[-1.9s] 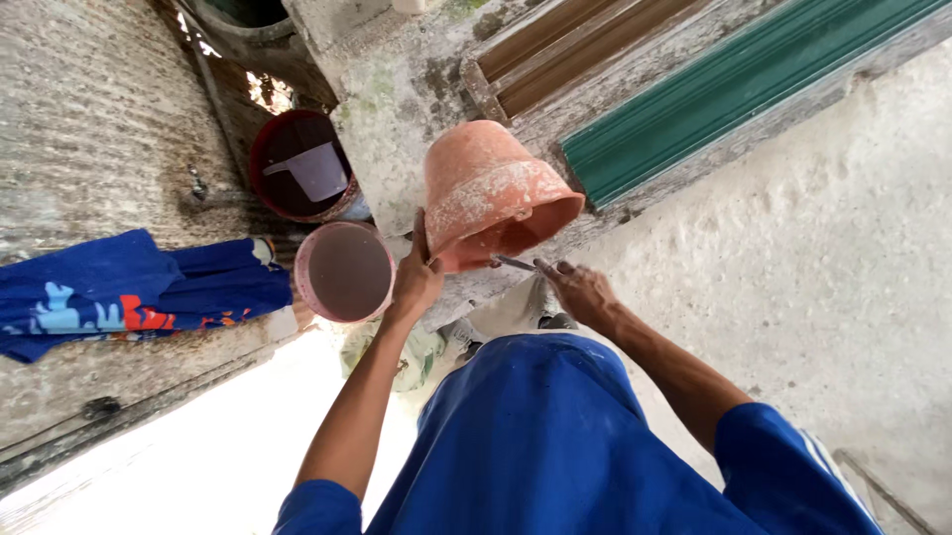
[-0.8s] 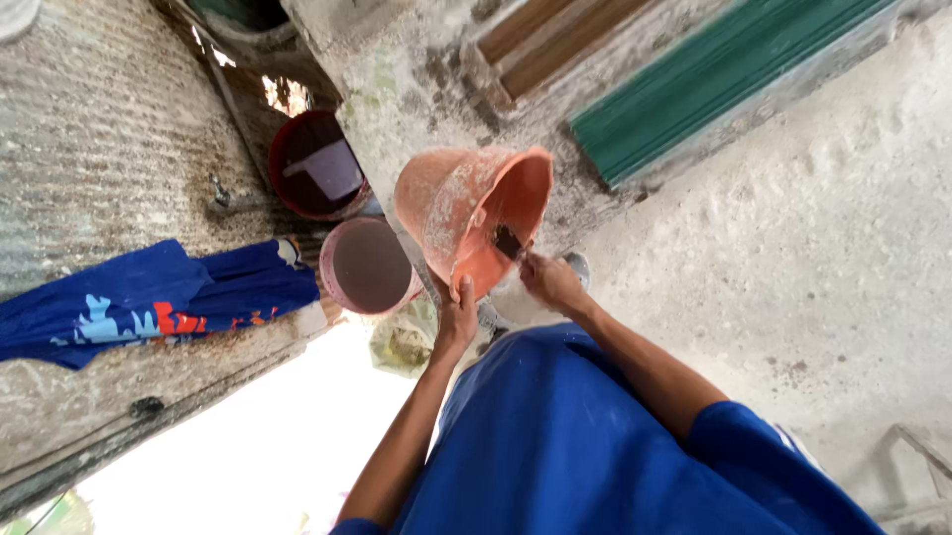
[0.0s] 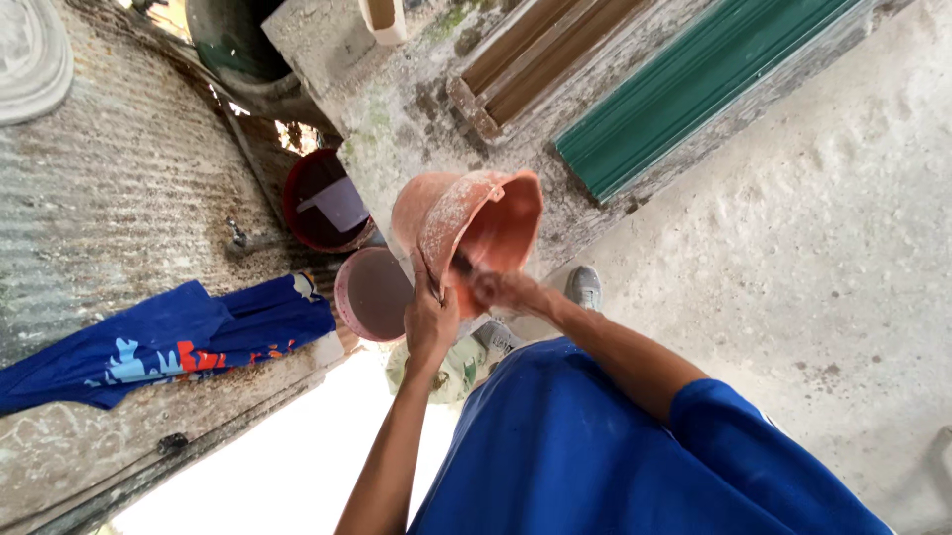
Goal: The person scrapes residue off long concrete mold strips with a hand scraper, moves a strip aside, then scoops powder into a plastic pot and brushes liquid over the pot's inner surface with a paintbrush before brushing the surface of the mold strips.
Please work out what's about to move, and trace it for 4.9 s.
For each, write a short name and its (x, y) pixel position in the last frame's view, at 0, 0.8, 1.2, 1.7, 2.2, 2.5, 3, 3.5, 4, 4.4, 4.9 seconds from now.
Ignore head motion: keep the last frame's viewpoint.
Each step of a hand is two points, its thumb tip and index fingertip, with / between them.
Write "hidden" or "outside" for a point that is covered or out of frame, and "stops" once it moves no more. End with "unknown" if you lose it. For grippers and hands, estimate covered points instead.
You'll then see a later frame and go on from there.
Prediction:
metal hand scraper: (472, 270) (494, 226) (495, 199) (484, 287) (492, 200) (477, 255) (478, 277) (493, 240) (483, 229) (473, 253) (432, 246)
left hand: (447, 284)/(407, 246) (450, 263)/(412, 224) (432, 242)/(411, 197) (458, 247)/(439, 189) (420, 250)/(402, 215) (411, 270)/(407, 269) (422, 294)/(419, 282) (435, 293)/(409, 288) (446, 293)/(423, 289) (443, 286)/(411, 281) (424, 286)/(425, 279)
right hand: (486, 264)/(486, 252) (487, 241)/(488, 221) (501, 220)/(491, 198) (492, 276)/(474, 259) (509, 224)/(490, 205) (486, 271)/(482, 256) (489, 275)/(494, 274) (505, 246)/(509, 245) (507, 240)/(500, 234) (492, 258)/(496, 255) (511, 266)/(514, 268)

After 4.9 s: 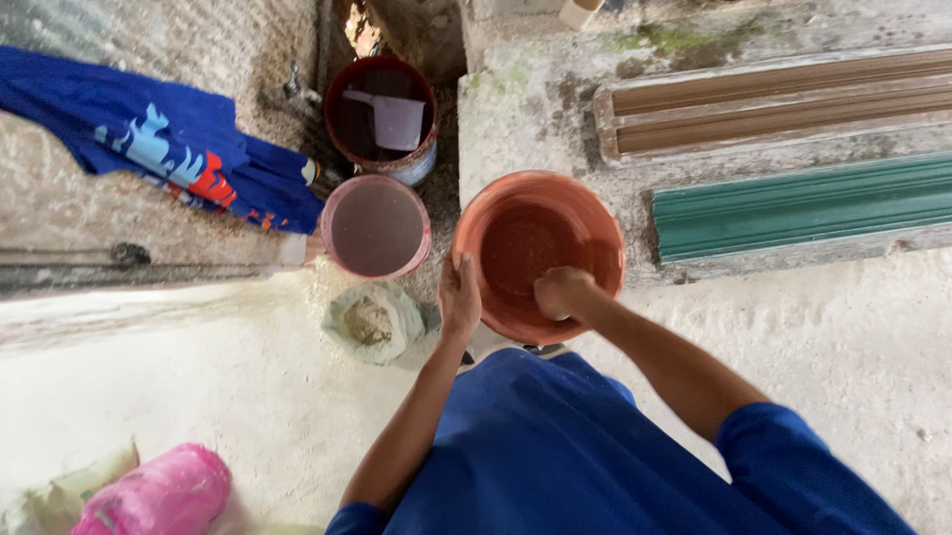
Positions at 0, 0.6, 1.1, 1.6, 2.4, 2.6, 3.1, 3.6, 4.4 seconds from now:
orange plastic pot: (538, 256) (272, 270) (171, 332) (296, 304) (383, 195) (416, 141) (463, 227) (468, 202) (507, 166)
metal hand scraper: (504, 233) (482, 191) (363, 271) (487, 279) (529, 177) (538, 139) (501, 3) (511, 20) (511, 20)
left hand: (471, 262)/(465, 254) (297, 340)/(230, 335) (190, 414)/(160, 413) (310, 363)/(265, 359) (344, 250)/(335, 233) (399, 212)/(362, 175) (466, 278)/(445, 273) (471, 257)/(454, 254) (499, 214)/(477, 205)
right hand: (543, 286)/(540, 288) (489, 222)/(489, 244) (382, 296)/(363, 267) (499, 286)/(497, 275) (510, 210)/(504, 229) (547, 165)/(541, 179) (507, 56)/(502, 28) (683, 10)/(675, 31) outside

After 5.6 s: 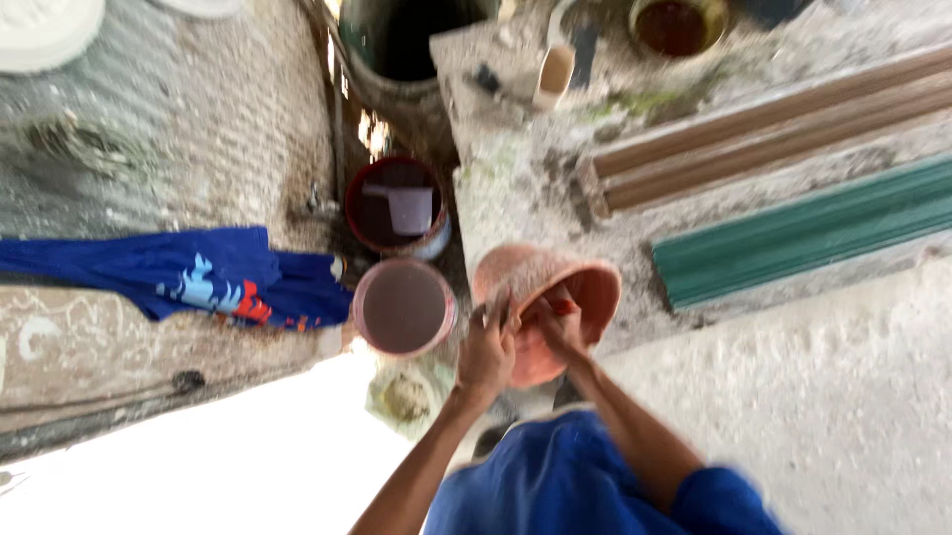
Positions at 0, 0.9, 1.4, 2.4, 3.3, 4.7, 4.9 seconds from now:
orange plastic pot: (544, 309) (558, 302) (568, 306) (557, 306) (539, 315) (550, 296) (541, 305)
paintbrush with red-tipped wooden handle: (550, 308) (574, 288) (577, 315) (606, 317) (564, 326) (576, 294) (560, 308)
left hand: (507, 327)/(503, 287) (508, 279)/(516, 256) (533, 343)/(532, 294) (522, 357)/(496, 314) (523, 370)/(484, 336) (531, 354)/(495, 317) (526, 367)/(490, 327)
right hand: (543, 286)/(546, 271) (563, 269)/(554, 273) (558, 291)/(561, 284) (586, 328)/(588, 328) (560, 316)/(557, 323) (545, 289)/(540, 278) (547, 307)/(540, 301)

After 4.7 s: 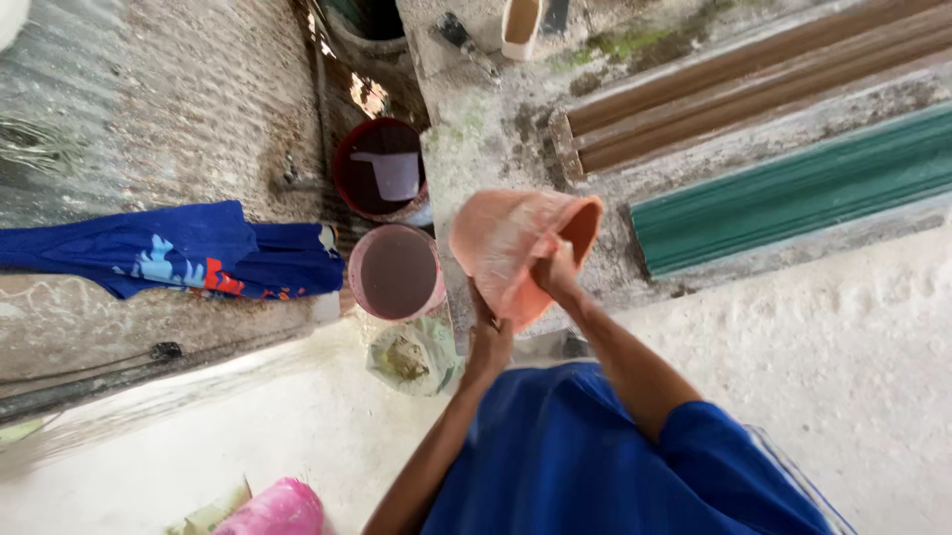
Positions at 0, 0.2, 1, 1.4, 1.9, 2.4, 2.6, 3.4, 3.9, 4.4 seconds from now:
orange plastic pot: (521, 253) (509, 263) (531, 248) (515, 261) (508, 268) (518, 250) (497, 268) (500, 269) (506, 258) (490, 275)
paintbrush with red-tipped wooden handle: (547, 250) (536, 265) (577, 268) (537, 257) (542, 292) (560, 272) (530, 290) (527, 314) (561, 255) (507, 296)
left hand: (499, 314)/(462, 276) (493, 327)/(455, 287) (490, 301)/(462, 261) (485, 311)/(448, 272) (484, 317)/(439, 296) (477, 295)/(445, 271) (485, 320)/(439, 288) (473, 325)/(441, 304) (479, 307)/(460, 297) (483, 327)/(437, 309)
right hand: (515, 246)/(510, 234) (521, 264)/(515, 258) (560, 286)/(566, 279) (512, 266)/(511, 250) (543, 275)/(543, 272) (547, 281)/(552, 277) (532, 292)/(531, 289) (539, 297)/(535, 299) (554, 275)/(556, 272) (505, 263)/(497, 262)

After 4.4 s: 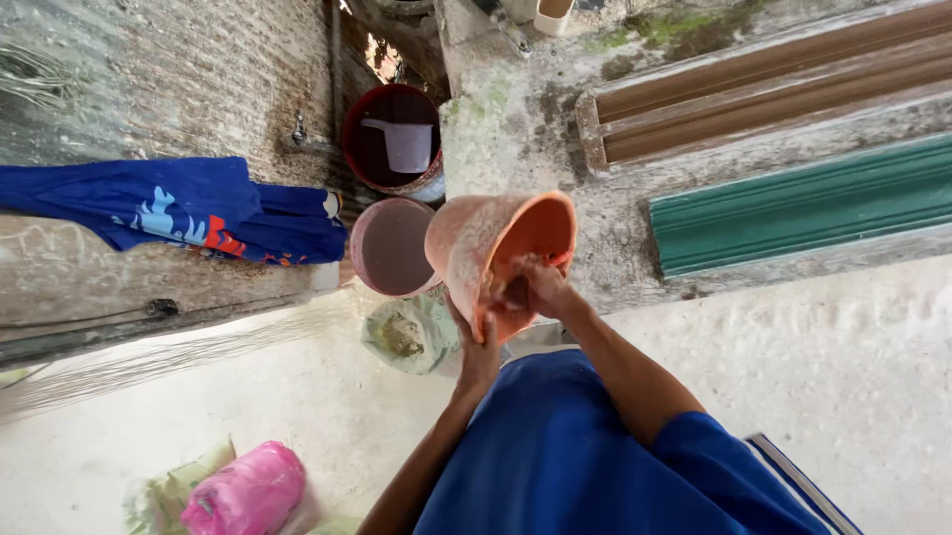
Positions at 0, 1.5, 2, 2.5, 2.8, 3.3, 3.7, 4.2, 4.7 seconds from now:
orange plastic pot: (501, 263) (508, 262) (504, 263) (511, 217) (490, 185) (497, 175) (463, 171) (455, 183) (455, 183)
paintbrush with red-tipped wooden handle: (515, 285) (540, 271) (550, 309) (596, 256) (618, 253) (774, 128) outside outside outside
left hand: (489, 314)/(444, 292) (490, 322)/(444, 292) (491, 317)/(449, 295) (466, 263)/(459, 265) (454, 239)/(479, 247) (460, 234)/(495, 238) (447, 259)/(481, 260) (563, 265)/(560, 270) (584, 244)/(578, 243)
right hand: (516, 252)/(508, 250) (518, 260)/(512, 253) (554, 301)/(552, 300) (584, 265)/(587, 261) (622, 253)/(624, 244) (782, 126)/(784, 124) outside outside outside

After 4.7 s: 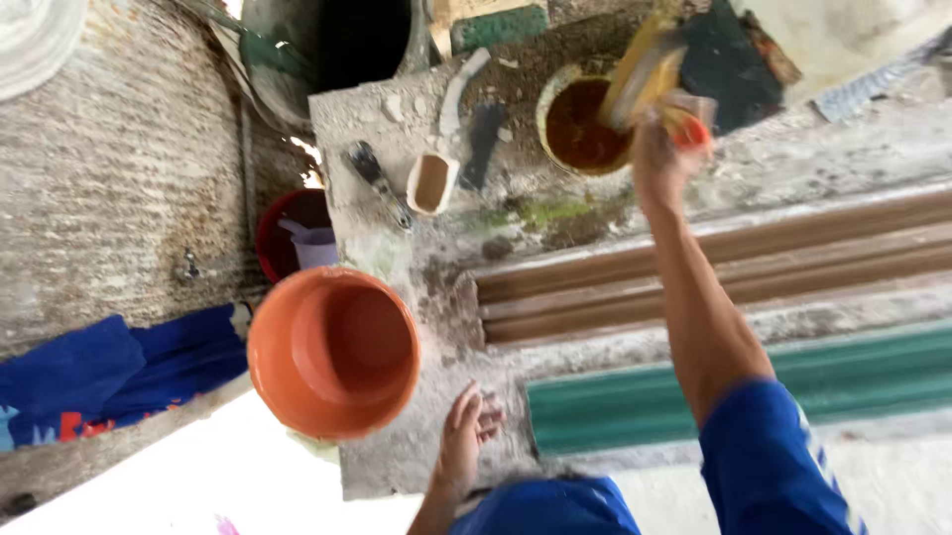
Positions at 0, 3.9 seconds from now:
left hand: (472, 398)/(475, 382) outside

